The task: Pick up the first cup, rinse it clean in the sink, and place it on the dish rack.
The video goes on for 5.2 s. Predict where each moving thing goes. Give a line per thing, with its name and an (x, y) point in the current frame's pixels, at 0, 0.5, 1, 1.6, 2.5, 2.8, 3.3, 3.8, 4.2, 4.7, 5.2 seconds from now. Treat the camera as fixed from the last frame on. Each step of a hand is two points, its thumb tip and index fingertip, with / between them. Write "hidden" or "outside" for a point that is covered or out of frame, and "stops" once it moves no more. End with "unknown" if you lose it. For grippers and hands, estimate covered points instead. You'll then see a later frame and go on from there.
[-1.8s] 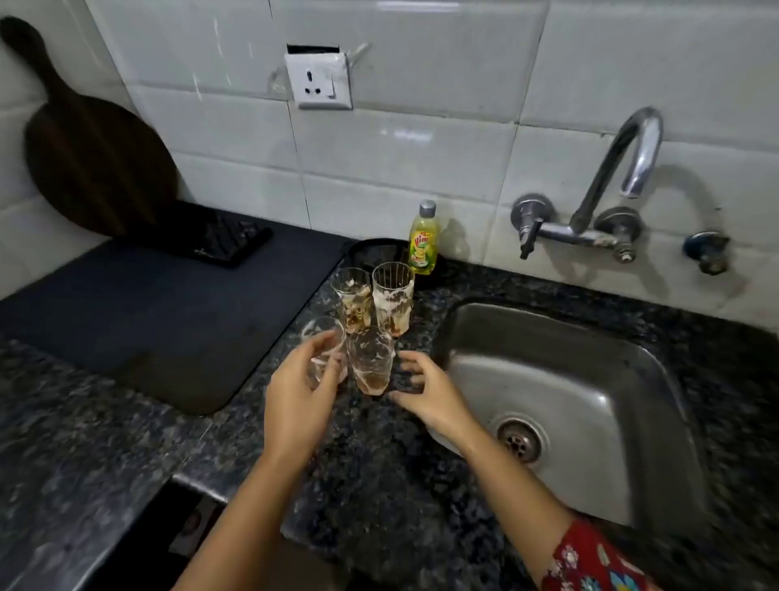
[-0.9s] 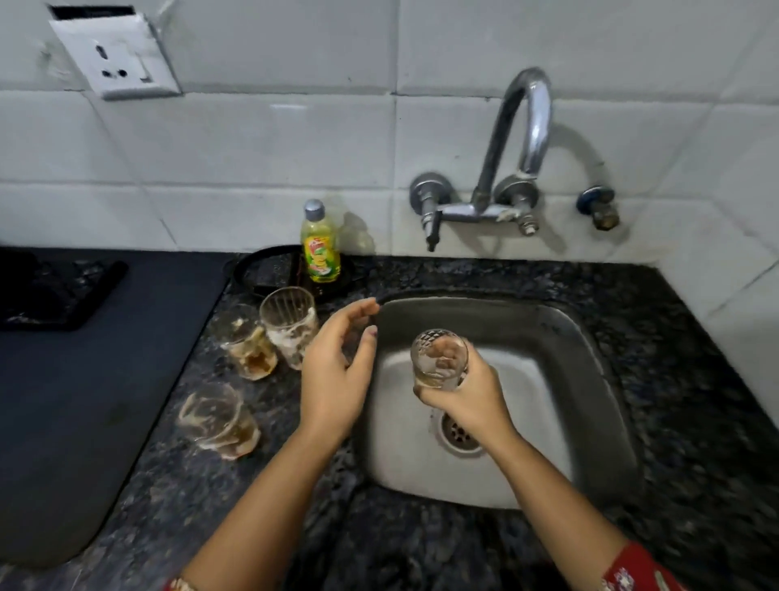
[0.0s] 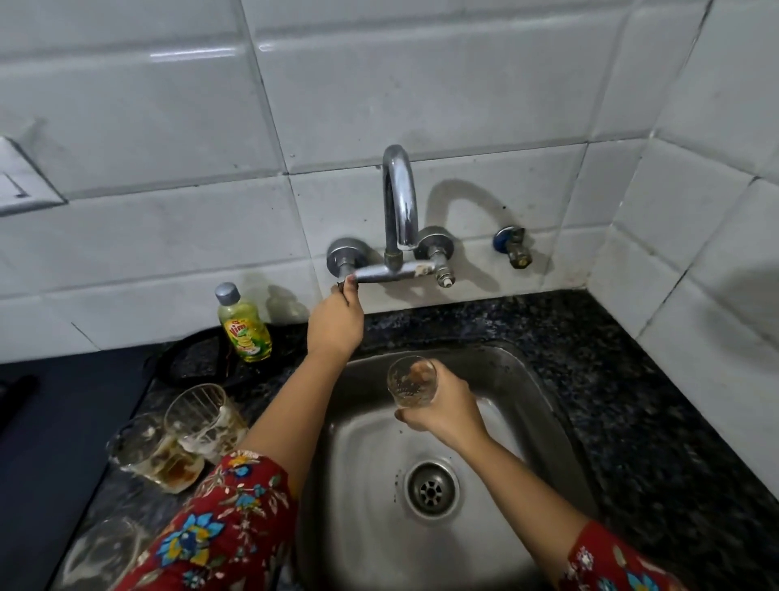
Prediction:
clear patterned drinking glass: (413, 385) (413, 404) (406, 421) (405, 432) (418, 440) (414, 431) (381, 464) (389, 441) (410, 427) (409, 419) (414, 426)
left hand: (346, 275)/(349, 298) (373, 390)/(359, 346) (404, 458)/(411, 410) (411, 467)/(412, 416) (419, 472)/(421, 420) (427, 460)/(427, 417) (363, 464)/(380, 438) (372, 445)/(385, 417) (416, 447)/(426, 414) (422, 427)/(420, 409) (423, 463)/(431, 416)
right hand: (395, 415)/(409, 373) (397, 431)/(407, 387) (431, 447)/(404, 409) (421, 441)/(410, 430) (430, 443)/(423, 441) (425, 432)/(419, 438) (448, 460)/(428, 455) (440, 455)/(417, 444) (423, 440)/(418, 440) (419, 437)/(401, 437) (432, 437)/(415, 447)

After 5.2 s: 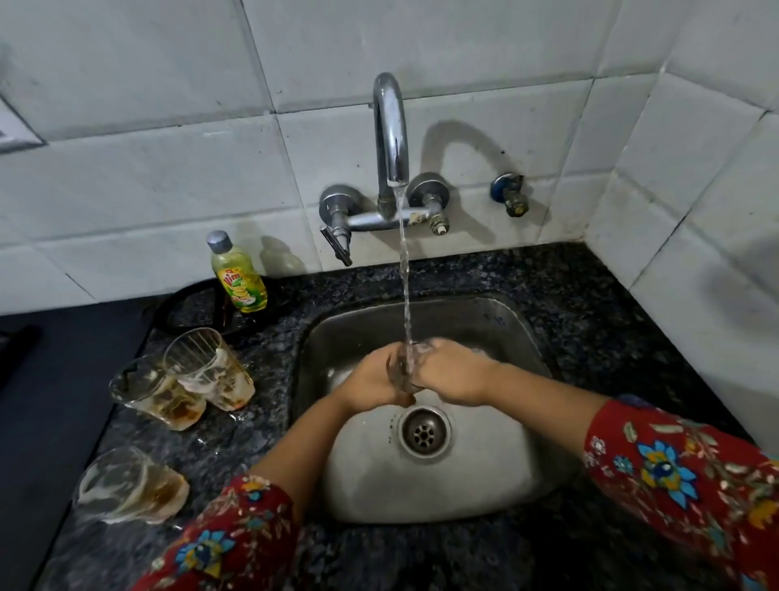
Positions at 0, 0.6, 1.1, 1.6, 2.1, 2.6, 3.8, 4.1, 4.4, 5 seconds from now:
clear patterned drinking glass: (405, 368) (387, 391) (406, 353) (399, 341) (402, 345) (408, 338) (400, 337) (398, 349) (403, 367) (392, 336)
left hand: (414, 401)/(422, 359) (365, 404)/(372, 368) (423, 382)/(420, 357) (416, 369)/(401, 340) (417, 369)/(405, 340) (415, 364)/(399, 336) (423, 347)/(406, 315) (421, 362)/(410, 331) (423, 336)/(433, 342) (382, 312)/(404, 306)
right hand: (423, 378)/(407, 387) (412, 401)/(390, 393) (410, 329)/(412, 344) (402, 323)/(402, 336) (406, 335)/(397, 333) (412, 318)/(400, 334) (384, 295)/(397, 326) (385, 306)/(384, 330) (389, 322)/(373, 322) (395, 333)/(378, 307)

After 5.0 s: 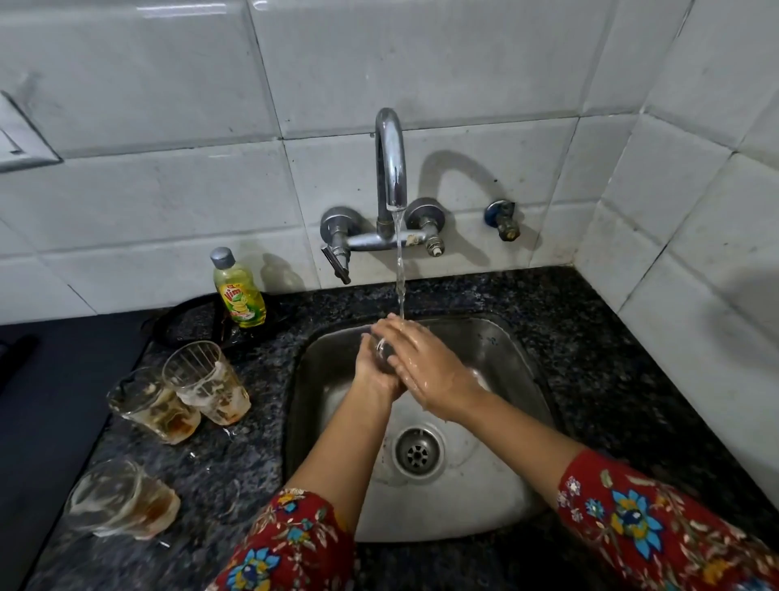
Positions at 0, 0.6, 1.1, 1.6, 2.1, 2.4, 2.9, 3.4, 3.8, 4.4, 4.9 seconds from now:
clear patterned drinking glass: (387, 355) (393, 339) (395, 352) (389, 351) (411, 373) (417, 374) (412, 373) (406, 374) (420, 378) (438, 352) (429, 362)
left hand: (378, 331)/(400, 325) (378, 306)/(402, 322) (400, 317)/(408, 335) (369, 313)/(404, 337) (403, 333)/(415, 341) (423, 346)/(432, 348) (409, 314)/(415, 319) (366, 274)/(328, 242) (369, 341)/(369, 330) (407, 388)/(397, 348) (384, 391)/(374, 364)
right hand: (391, 351)/(374, 326) (402, 358)/(394, 314) (385, 377)/(385, 372) (371, 332)/(391, 350) (411, 406)/(424, 343) (410, 405)/(399, 389) (391, 374)/(399, 347) (389, 397)/(396, 355) (419, 398)/(422, 367) (419, 373)/(441, 326) (413, 377)/(431, 339)

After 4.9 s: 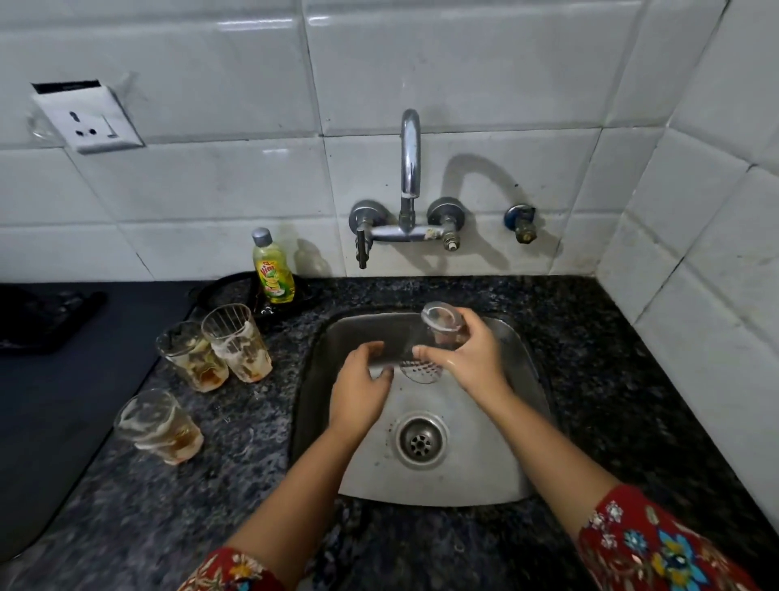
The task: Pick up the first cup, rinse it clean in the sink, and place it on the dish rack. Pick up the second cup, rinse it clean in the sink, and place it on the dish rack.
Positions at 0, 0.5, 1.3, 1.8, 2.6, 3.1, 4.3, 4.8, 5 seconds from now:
clear patterned drinking glass: (432, 342) (239, 260) outside (8, 279) (20, 286) (20, 286) (20, 286) hidden hidden
clear patterned drinking glass: (159, 428) (159, 428) (159, 428) (159, 428) (159, 428) (159, 428) (204, 411) (410, 374) (439, 357)
left hand: (389, 365)/(383, 341) (139, 272)/(142, 253) outside outside outside (75, 276)/(76, 257) (233, 408)/(195, 383) (418, 353)/(391, 322) (380, 255)/(359, 264)
right hand: (414, 352)/(435, 321) (237, 243)/(234, 253) outside/(8, 246) outside/(12, 261) outside (135, 245)/(113, 242) (288, 442)/(288, 409) (388, 404)/(408, 364) (416, 381)/(439, 349)

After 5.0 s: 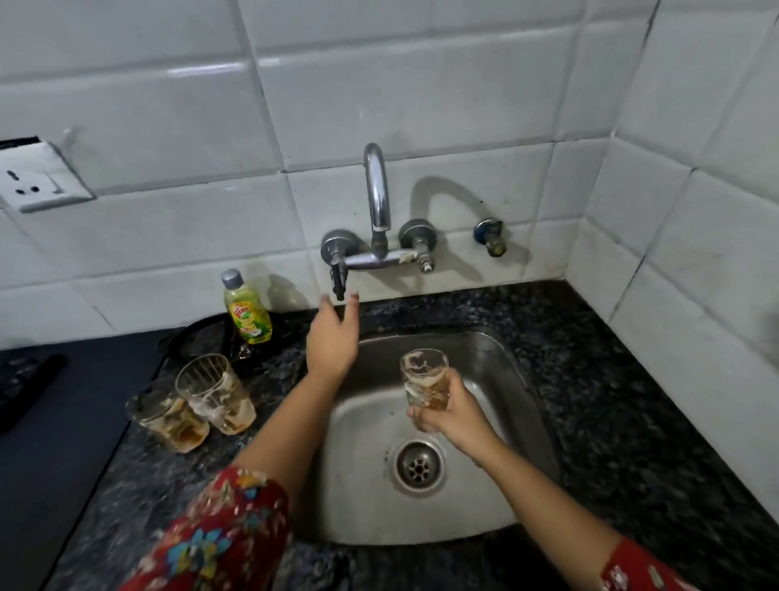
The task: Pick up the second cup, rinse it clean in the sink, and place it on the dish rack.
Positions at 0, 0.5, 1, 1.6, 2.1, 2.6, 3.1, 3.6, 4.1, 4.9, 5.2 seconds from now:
clear patterned drinking glass: (426, 384) (415, 363) (404, 399) (396, 423) (402, 416) (403, 419) (398, 425) (397, 415) (376, 437) (401, 407) (395, 415)
left hand: (354, 290)/(333, 300) (327, 261)/(340, 294) (402, 451)/(400, 400) (400, 449)/(402, 419) (411, 435)/(408, 412) (410, 443)/(409, 416) (406, 452)/(404, 418) (403, 440)/(404, 416) (355, 430)/(365, 409) (406, 438)/(408, 402) (401, 440)/(401, 408)
right hand: (406, 414)/(425, 376) (399, 394)/(416, 360) (389, 433)/(401, 388) (421, 432)/(418, 437) (411, 433)/(402, 430) (413, 435)/(408, 437) (420, 426)/(414, 432) (406, 441)/(393, 449) (428, 455)/(408, 442) (405, 423)/(403, 435) (404, 445)/(398, 442)

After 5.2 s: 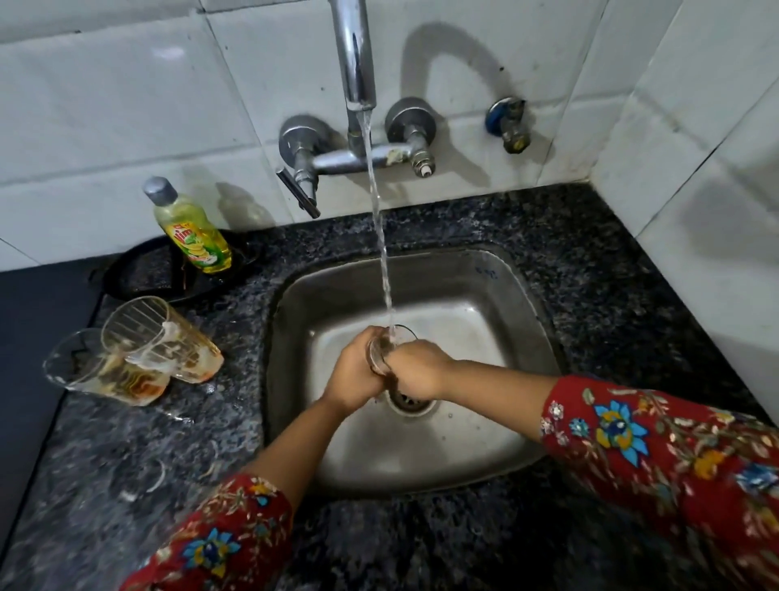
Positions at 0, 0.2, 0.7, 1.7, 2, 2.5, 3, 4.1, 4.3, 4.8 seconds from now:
clear patterned drinking glass: (388, 352) (391, 355) (391, 360) (377, 373) (361, 366) (395, 348) (391, 347) (389, 370) (389, 356) (378, 360)
left hand: (395, 376)/(395, 342) (401, 379)/(401, 347) (399, 391)/(393, 350) (363, 397)/(369, 354) (334, 382)/(348, 345) (409, 377)/(412, 352) (397, 382)/(396, 369) (406, 399)/(396, 375) (399, 376)/(382, 344) (400, 386)/(393, 355)
right hand: (400, 382)/(392, 377) (397, 380)/(388, 380) (404, 359)/(393, 363) (412, 385)/(393, 383) (417, 368)/(403, 378) (405, 343)/(407, 345) (385, 336)/(388, 339) (402, 354)/(387, 357) (400, 349)/(388, 343) (391, 346)/(377, 349)

